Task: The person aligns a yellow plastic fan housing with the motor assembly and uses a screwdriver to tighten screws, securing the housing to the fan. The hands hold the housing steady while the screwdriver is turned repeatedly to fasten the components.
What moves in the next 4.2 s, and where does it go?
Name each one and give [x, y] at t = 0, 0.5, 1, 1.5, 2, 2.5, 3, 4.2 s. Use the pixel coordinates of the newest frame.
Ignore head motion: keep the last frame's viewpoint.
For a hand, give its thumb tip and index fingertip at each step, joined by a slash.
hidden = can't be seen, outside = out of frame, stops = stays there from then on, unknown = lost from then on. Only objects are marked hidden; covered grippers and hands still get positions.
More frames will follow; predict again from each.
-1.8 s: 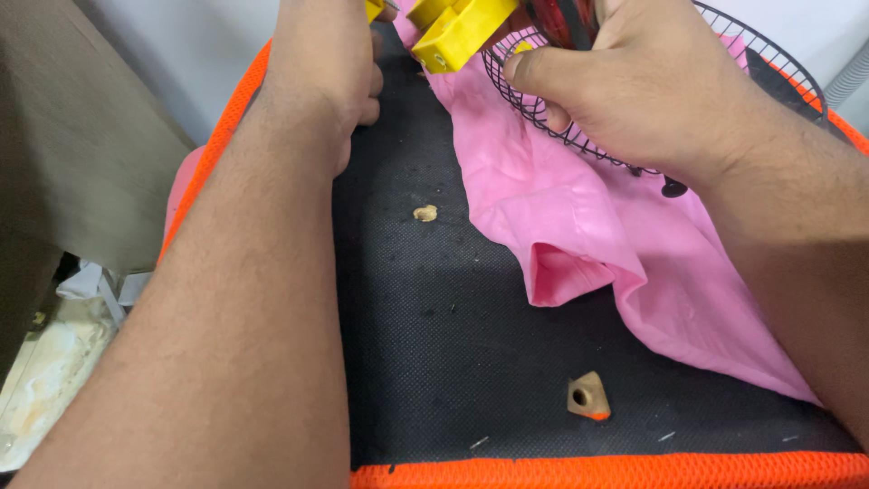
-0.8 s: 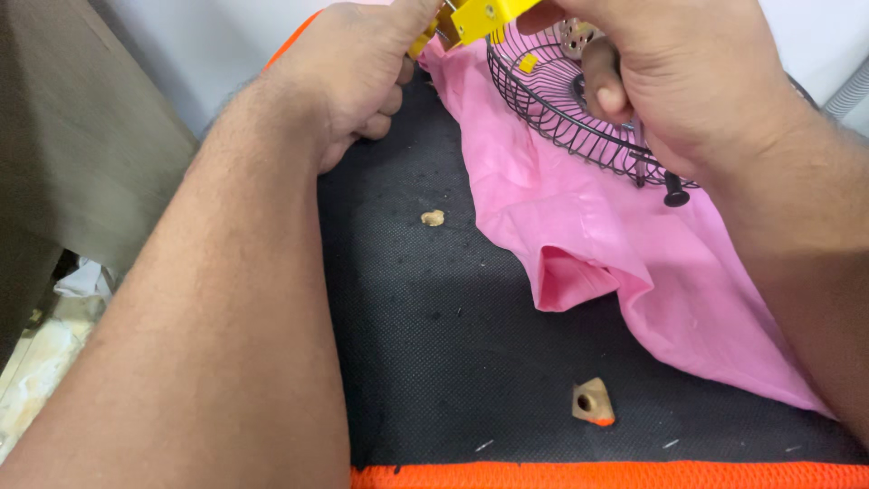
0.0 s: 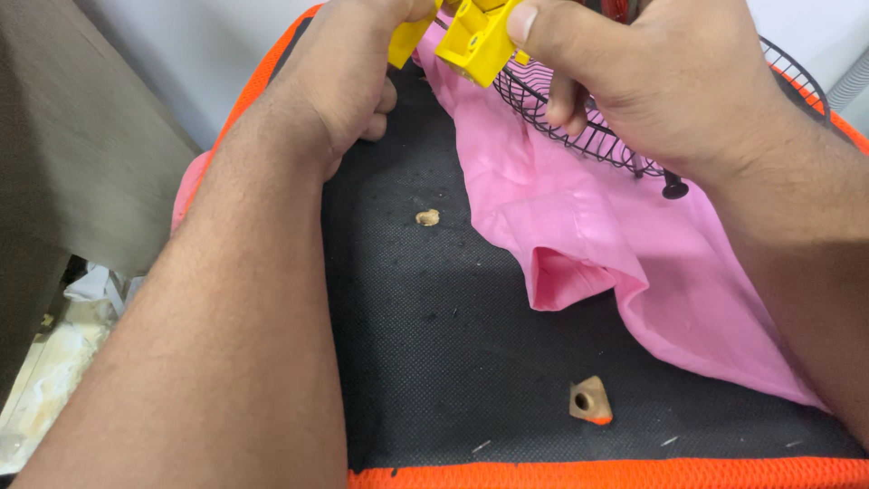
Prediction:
yellow plastic housing half with screw holes: [409, 35] [422, 37] [413, 13] [408, 26] [417, 27] [412, 24] [411, 13] [427, 24]
red and black screwdriver: [614, 11] [585, 19] outside outside outside outside outside outside
left hand: outside/[428, 37] outside/[418, 55] outside/[388, 36] outside/[398, 40] outside/[394, 49] outside/[394, 54] outside/[408, 35] outside/[430, 60]
right hand: [527, 19]/[535, 53] [513, 36]/[518, 48] [529, 5]/[536, 41] [524, 9]/[531, 38] [514, 21]/[523, 47] [518, 16]/[526, 43] [520, 36]/[518, 19] [535, 25]/[524, 3]

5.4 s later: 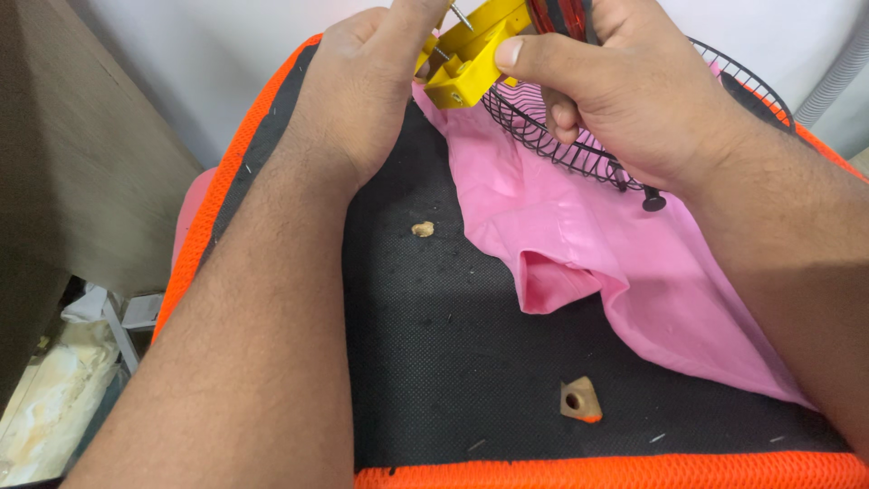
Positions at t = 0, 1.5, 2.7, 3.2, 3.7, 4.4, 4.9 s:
yellow plastic housing half with screw holes: [425, 52] [448, 82] [478, 27] [456, 38] [406, 22] [464, 70] [469, 77]
yellow plastic housing half with hollow block: [468, 71] [482, 70] [486, 60] [470, 68] [414, 54] [452, 120] [478, 125]
red and black screwdriver: [563, 22] [565, 29] [570, 17] [567, 13] [571, 10] [689, 10] [678, 11]
left hand: outside/[436, 61] outside/[436, 74] [442, 1]/[430, 54] [425, 13]/[435, 105] outside/[371, 62] [475, 81]/[451, 135] [495, 101]/[456, 123]
right hand: [509, 54]/[504, 42] [507, 57]/[505, 64] [529, 52]/[519, 47] [520, 49]/[511, 37] [522, 42]/[504, 52] outside outside

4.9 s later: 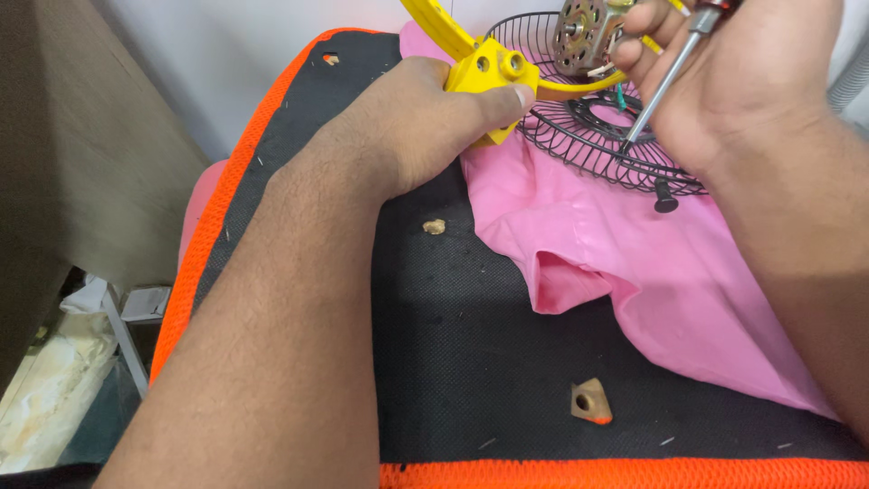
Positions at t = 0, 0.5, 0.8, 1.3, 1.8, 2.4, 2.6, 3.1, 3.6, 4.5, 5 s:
yellow plastic housing half with screw holes: [492, 79] [484, 67] [477, 50] [487, 51] [486, 51] [485, 55] [485, 55] [482, 63] [481, 61] [492, 49] [493, 50]
yellow plastic housing half with hollow block: [497, 128] [489, 112] [475, 100] [461, 92] [455, 83] [452, 86] [452, 86] [449, 92] [455, 98] hidden hidden
red and black screwdriver: [702, 26] [580, 87] [577, 88] [574, 86] [577, 83] [576, 84] [577, 82] [574, 90] [574, 66] stops
left hand: [518, 104]/[474, 125] [522, 78]/[463, 117] [509, 44]/[462, 122] [481, 24]/[463, 86] [392, 13]/[427, 21] outside outside/[385, 18] outside/[416, 15] [441, 4]/[443, 2] [516, 96]/[474, 97] [499, 94]/[451, 96]
right hand: outside/[704, 1] [541, 54]/[508, 67] [535, 58]/[508, 66] [534, 54]/[512, 49] [536, 56]/[524, 51] [534, 61]/[521, 54] [532, 64]/[519, 52] [526, 73]/[521, 61] [526, 69]/[521, 57] stops

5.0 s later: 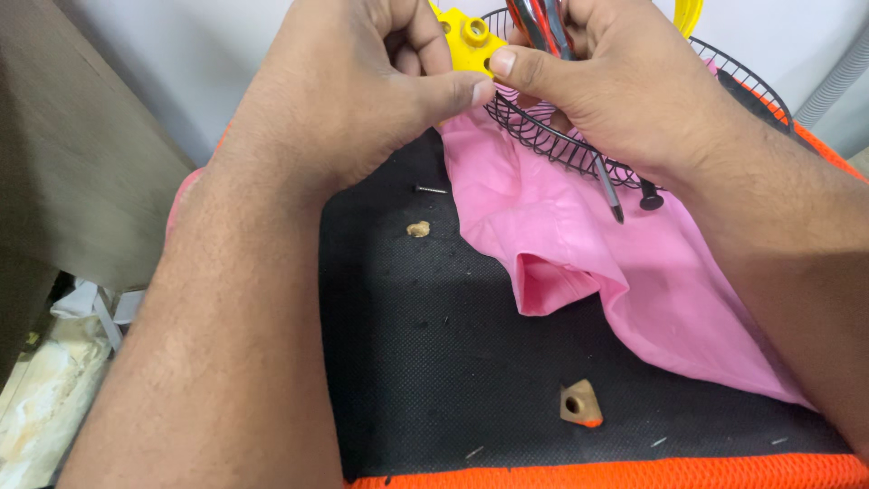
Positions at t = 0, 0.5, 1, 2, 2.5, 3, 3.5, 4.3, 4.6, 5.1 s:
yellow plastic housing half with screw holes: [466, 46] [450, 55] [463, 54] [471, 69] [465, 63] [457, 53] [455, 57] [447, 66] stops
yellow plastic housing half with hollow block: hidden [420, 92] [452, 108] hidden hidden [423, 86] [421, 82] [430, 102] [440, 101] [436, 98]
red and black screwdriver: [558, 57] [554, 50] [557, 54] [557, 63] [557, 62] [559, 59] [558, 60] [653, 48] [703, 18] [675, 19]
small metal screw: [429, 189] [433, 188] [447, 154] [486, 61] [474, 81] [481, 80] hidden hidden hidden hidden
left hand: [474, 92]/[424, 97] [425, 194]/[407, 188] [454, 79]/[448, 73] [476, 60]/[492, 44] [478, 87]/[464, 61] [490, 102]/[425, 20] [470, 80]/[415, 39] [463, 100]/[405, 52] [472, 115]/[405, 68] [468, 112]/[396, 59]
right hand: [500, 59]/[499, 53] [501, 57]/[503, 50] [502, 60]/[506, 48] [499, 68]/[508, 63] [500, 67]/[507, 59] [506, 64]/[510, 55] [502, 65]/[504, 51] outside outside outside

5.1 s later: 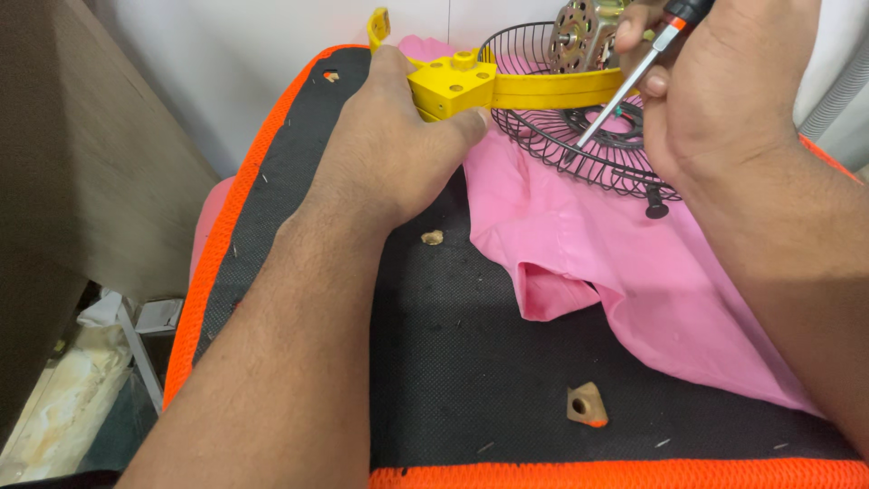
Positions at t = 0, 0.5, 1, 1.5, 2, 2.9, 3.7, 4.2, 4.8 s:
yellow plastic housing half with screw holes: [454, 82] [436, 74] [474, 81] [472, 79] [471, 79] [472, 82] [466, 66] [415, 51] [411, 80]
yellow plastic housing half with hollow block: [440, 109] [423, 95] [455, 111] [450, 109] [451, 109] [452, 113] [444, 96] [430, 93] [425, 102]
red and black screwdriver: [668, 34] [664, 35] [652, 27] outside outside outside outside outside outside
left hand: [471, 122]/[402, 72] [456, 111]/[415, 75] [490, 129]/[449, 78] [492, 126]/[447, 78] [490, 120]/[446, 66] [490, 120]/[430, 75] [501, 84]/[450, 34] [426, 57]/[397, 31] [442, 121]/[392, 63]
right hand: outside outside outside outside outside [496, 3]/[521, 36] outside/[497, 32] outside/[441, 20] [392, 30]/[410, 45]

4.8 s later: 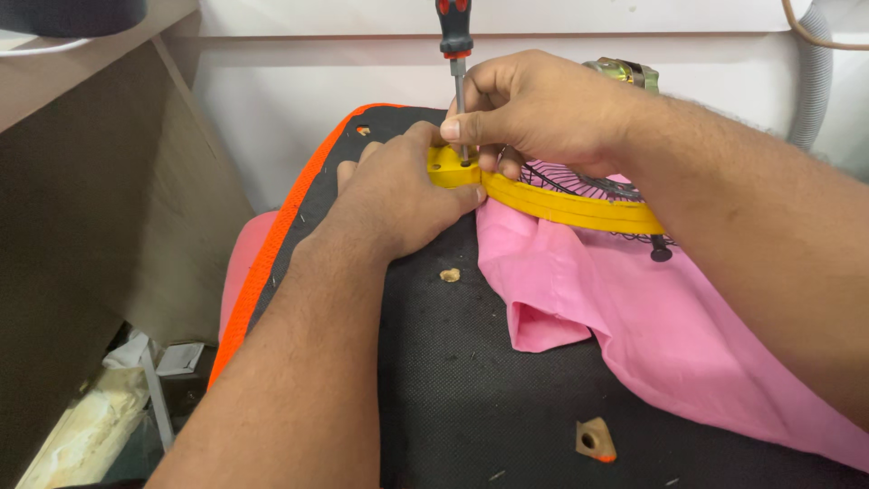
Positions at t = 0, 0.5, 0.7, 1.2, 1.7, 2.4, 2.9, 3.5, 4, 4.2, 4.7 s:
yellow plastic housing half with screw holes: [454, 164] [446, 177] [446, 184] [435, 188] [439, 183] [441, 197] [443, 196] [440, 192] [444, 192] stops
yellow plastic housing half with hollow block: [464, 182] [475, 212] [479, 223] [462, 239] [461, 234] [450, 218] [446, 219] [443, 217] [448, 219] stops
red and black screwdriver: [458, 61] [461, 86] [466, 98] [452, 113] [457, 108] [449, 97] [441, 97] [438, 103] [436, 106] [436, 98] [431, 100]
left hand: [479, 198]/[438, 150] [464, 208]/[440, 165] [461, 218]/[437, 167] [445, 202]/[431, 179] [449, 193]/[417, 155] [450, 181]/[429, 186] [450, 184]/[431, 200] [445, 187]/[427, 197] stops
right hand: [444, 131]/[456, 140] [442, 135]/[444, 161] [443, 144]/[446, 174] [427, 159]/[428, 186] [429, 154]/[439, 176] [425, 154]/[436, 167] [451, 85]/[421, 94] [451, 86]/[421, 91] [448, 82]/[419, 93] [433, 94]/[445, 114] [438, 98]/[423, 99]

